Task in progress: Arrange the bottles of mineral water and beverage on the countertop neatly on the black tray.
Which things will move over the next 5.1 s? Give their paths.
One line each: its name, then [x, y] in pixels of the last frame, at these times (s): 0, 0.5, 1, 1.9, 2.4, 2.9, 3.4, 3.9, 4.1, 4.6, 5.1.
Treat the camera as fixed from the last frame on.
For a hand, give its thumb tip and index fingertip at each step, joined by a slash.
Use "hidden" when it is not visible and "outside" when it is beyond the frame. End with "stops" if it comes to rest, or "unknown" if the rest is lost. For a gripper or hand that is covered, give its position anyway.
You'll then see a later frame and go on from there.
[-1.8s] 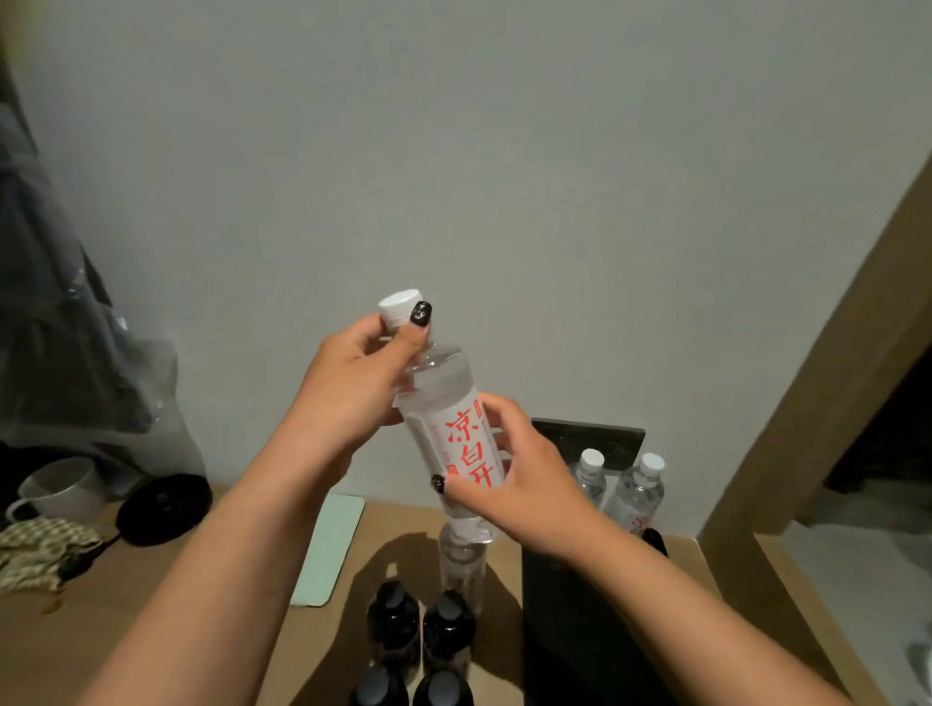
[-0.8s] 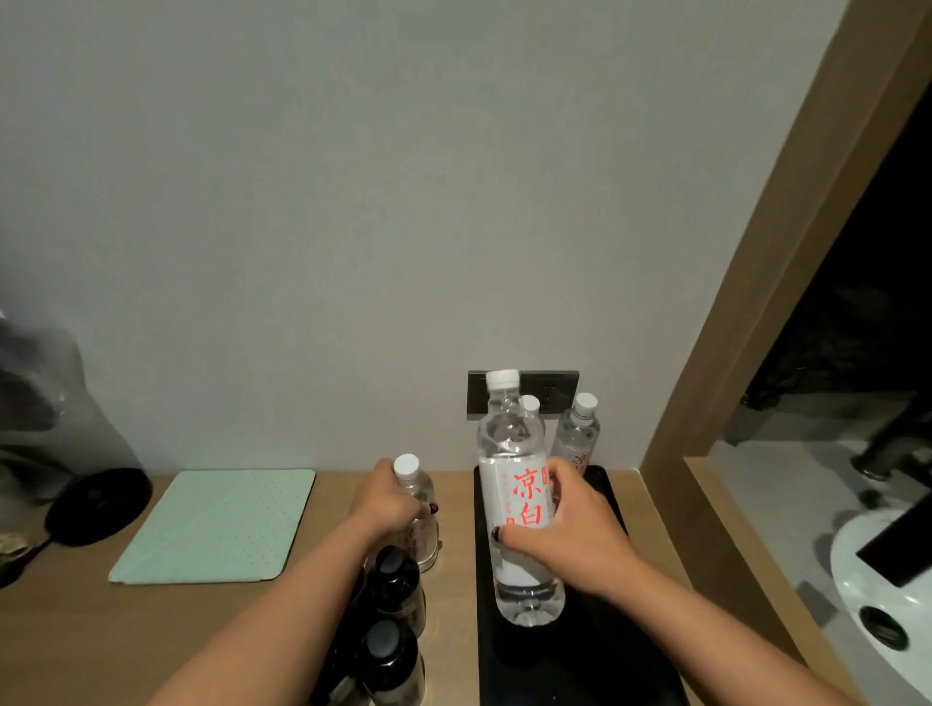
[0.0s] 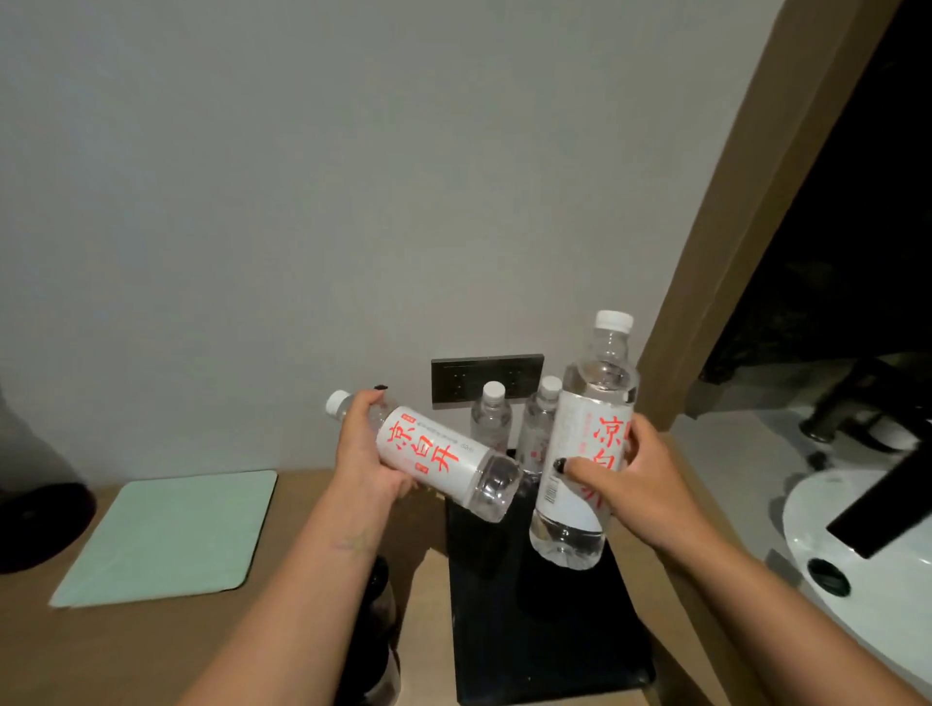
clear water bottle with white cap: [587, 444] [588, 436] [517, 433] [527, 404] [527, 404] [513, 433] [513, 444] [506, 452] [503, 455] [499, 466] [499, 466]
clear water bottle with white cap: [428, 456] [455, 468] [431, 473] [476, 472] [552, 481] [560, 463] [551, 459] stops
left hand: [403, 386]/[402, 411] [443, 408]/[433, 430] [422, 417]/[412, 433] [489, 445]/[471, 427] [534, 469]/[532, 438] [520, 472]/[487, 430] [521, 469]/[494, 428] [521, 472]/[493, 431] [522, 471]/[494, 430] [486, 478]/[459, 434] [258, 543]/[251, 514]
right hand: [561, 469]/[590, 420] [555, 482]/[585, 443] [488, 487]/[508, 462] [510, 504]/[518, 459] [534, 514]/[543, 467] [548, 492]/[559, 455] [536, 484]/[553, 437] [539, 482]/[554, 437] [538, 482]/[552, 439] [548, 518]/[583, 470] [422, 560]/[434, 503]

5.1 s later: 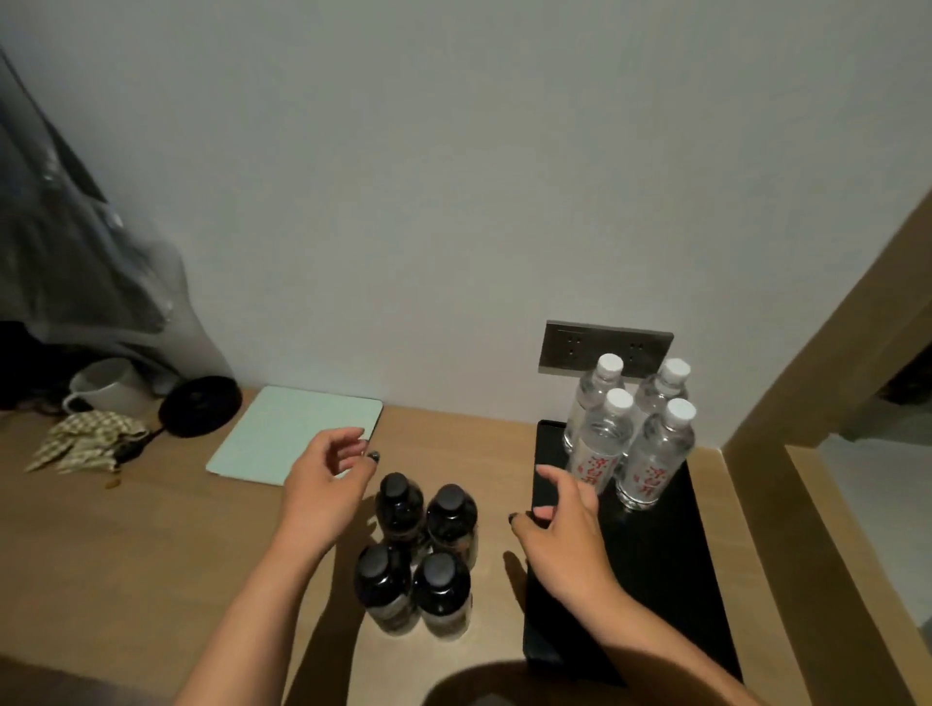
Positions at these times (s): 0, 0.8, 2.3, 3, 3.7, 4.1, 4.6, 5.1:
black beverage bottle: [400, 512] [352, 469] [600, 496] [599, 501] [589, 479] [599, 491] stops
black beverage bottle: [451, 524] [451, 524] [459, 522] [457, 510] [531, 494] [651, 552] [654, 519] [659, 512]
left hand: [369, 459]/[366, 431] [357, 439]/[356, 423] [459, 533]/[483, 505] [473, 523]/[472, 485] [542, 488]/[535, 460] [602, 479]/[592, 455] [623, 506]/[603, 462] [621, 500]/[603, 462]
right hand: [514, 513]/[533, 462] [378, 502]/[407, 453] [576, 529]/[614, 497] [575, 534]/[633, 498] [516, 535]/[574, 479] [608, 585]/[662, 560] [620, 528]/[660, 514] [630, 526]/[681, 504]

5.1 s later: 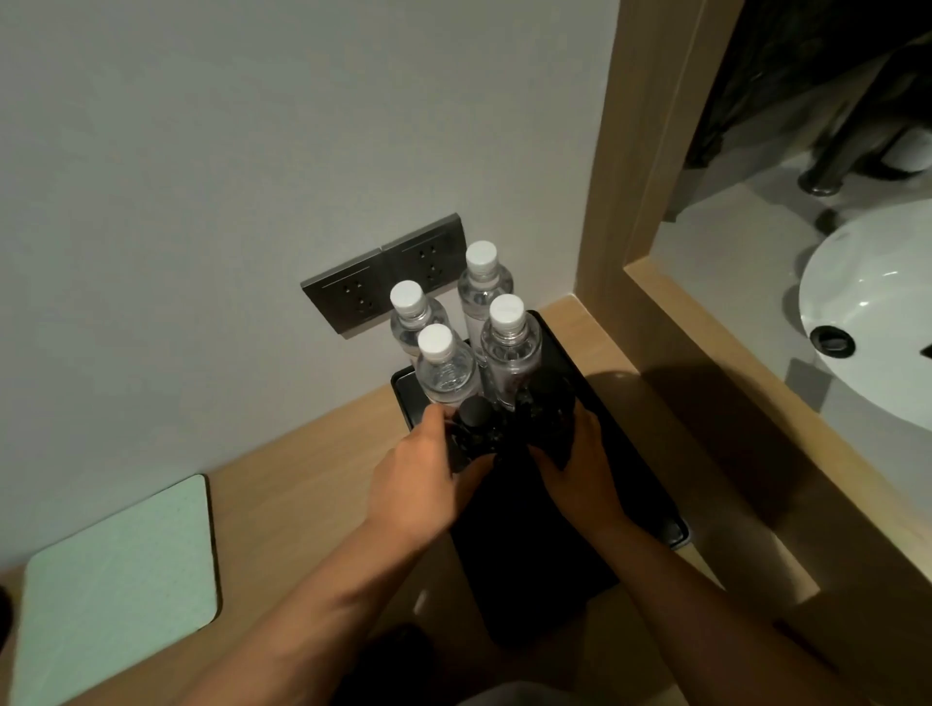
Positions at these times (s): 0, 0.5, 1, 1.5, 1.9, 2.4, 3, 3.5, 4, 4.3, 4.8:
black beverage bottle: outside outside outside outside outside outside outside [340, 641] [502, 598] [431, 601] [400, 620]
black beverage bottle: [396, 658] [396, 658] [396, 658] [396, 658] [396, 658] [396, 658] [371, 664] [432, 605] [586, 512] [545, 497] [510, 502]
left hand: [498, 449]/[462, 410] [384, 563]/[384, 526] outside/[290, 705] outside outside outside [177, 696]/[236, 658] [304, 582]/[337, 603] [461, 527]/[508, 523] [371, 556]/[416, 556] [333, 577]/[379, 571]
right hand: [527, 444]/[561, 389] [540, 512]/[596, 452] outside/[398, 644] outside outside outside [323, 692]/[334, 647] [424, 557]/[429, 540] [563, 500]/[583, 450] [515, 518]/[535, 453] [484, 526]/[503, 456]

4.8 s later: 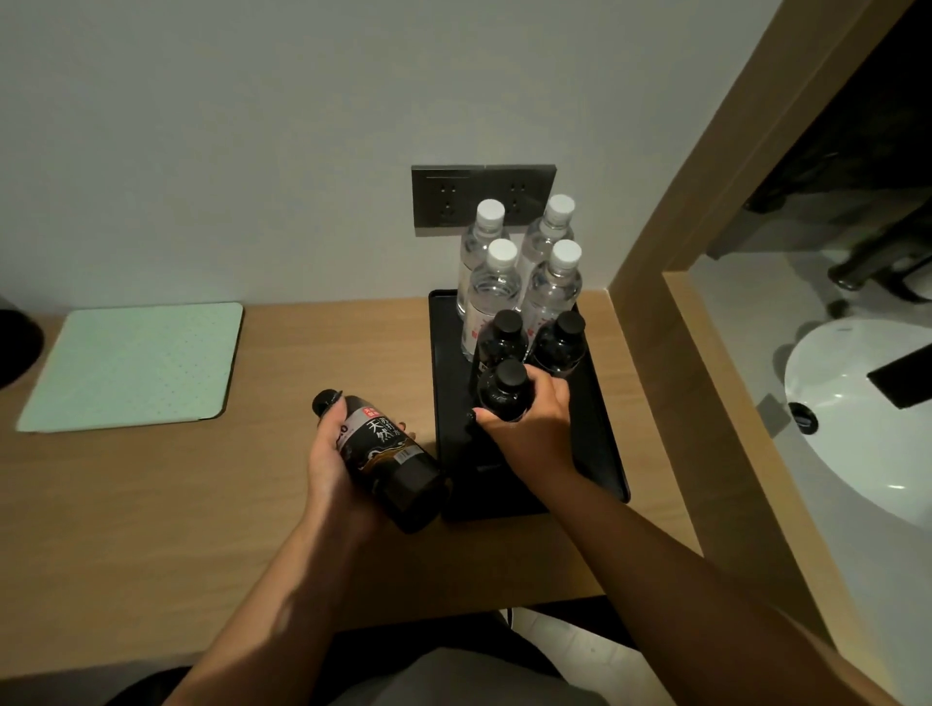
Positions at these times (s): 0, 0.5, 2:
black beverage bottle: [382, 460] [431, 398] [562, 411]
left hand: [354, 394]/[386, 410] [461, 381]/[445, 362] [512, 408]/[509, 360]
right hand: [477, 414]/[512, 370] [504, 432]/[545, 359] [533, 430]/[564, 403]

